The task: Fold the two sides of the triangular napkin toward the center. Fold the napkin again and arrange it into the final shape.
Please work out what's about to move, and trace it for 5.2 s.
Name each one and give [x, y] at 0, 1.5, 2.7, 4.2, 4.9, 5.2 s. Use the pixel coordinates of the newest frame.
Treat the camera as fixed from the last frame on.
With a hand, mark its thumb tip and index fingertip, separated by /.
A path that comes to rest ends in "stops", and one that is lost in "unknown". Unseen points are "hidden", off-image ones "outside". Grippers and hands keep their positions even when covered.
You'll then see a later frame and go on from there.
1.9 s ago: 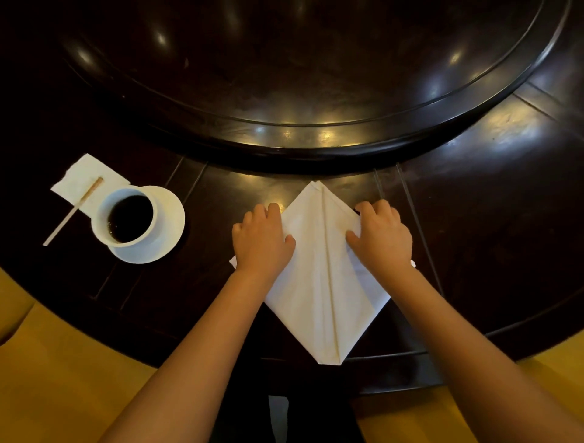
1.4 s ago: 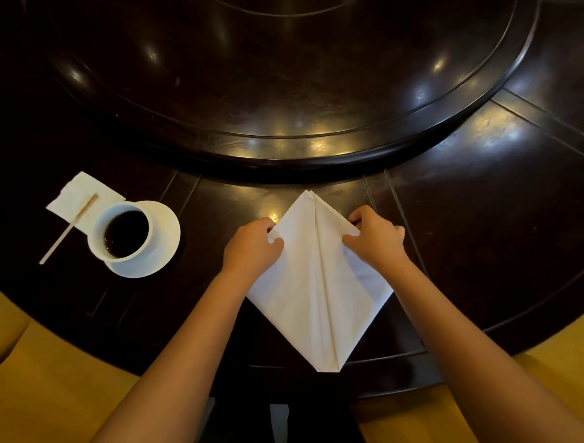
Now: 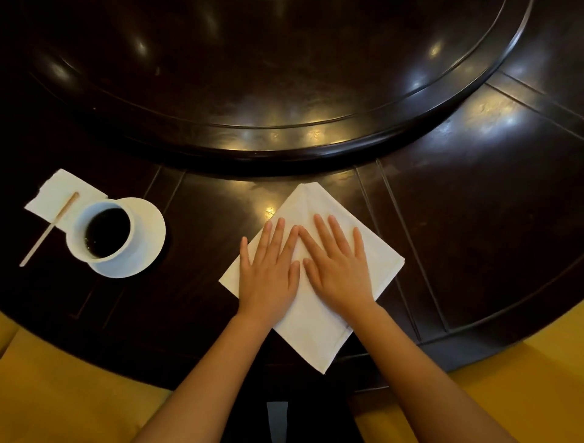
white cloth napkin: [313, 272] [313, 272] [315, 247] [315, 217] [315, 220] [313, 241]
left hand: [295, 260]/[286, 224] [288, 337]/[295, 305] [273, 264]/[272, 260] [317, 223]/[316, 187] [323, 223]/[323, 189] [323, 249]/[320, 213]
right hand: [307, 257]/[310, 223] [349, 336]/[334, 301] [343, 271]/[342, 256] [346, 202]/[352, 206] [366, 238]/[394, 209] [366, 261]/[393, 232]

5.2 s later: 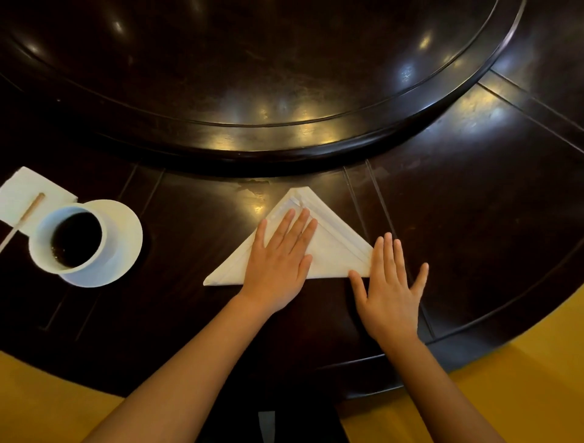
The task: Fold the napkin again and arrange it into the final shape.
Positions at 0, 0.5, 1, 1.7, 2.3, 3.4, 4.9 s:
white cloth napkin: [300, 247] [301, 254] [303, 255] [306, 254] [312, 244] [290, 255] [288, 258]
left hand: [311, 254]/[308, 216] [271, 271]/[261, 234] [267, 283]/[243, 244] [322, 241]/[294, 201] [274, 170]/[294, 213] [285, 202]/[285, 198] [268, 313]/[273, 275]
right hand: [354, 268]/[382, 237] [288, 244]/[281, 212] [292, 241]/[295, 201] [381, 267]/[382, 259] [376, 229]/[376, 215] [259, 296]/[260, 281] [299, 276]/[310, 235]

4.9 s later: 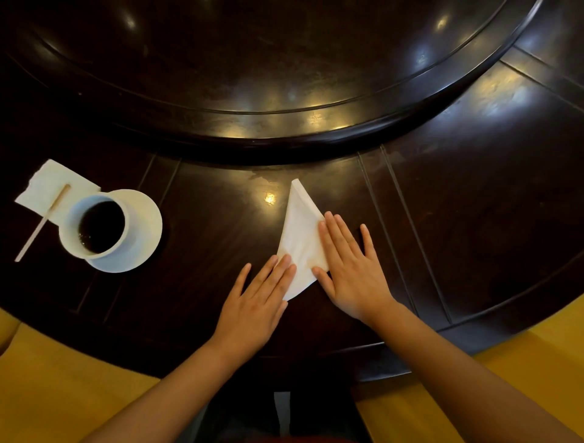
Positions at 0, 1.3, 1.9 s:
white cloth napkin: [302, 245] [238, 252] [199, 252]
left hand: [283, 298]/[288, 262] [256, 306]/[246, 268] [213, 306]/[206, 271]
right hand: [313, 262]/[324, 221] [259, 265]/[239, 237] [220, 269]/[203, 240]

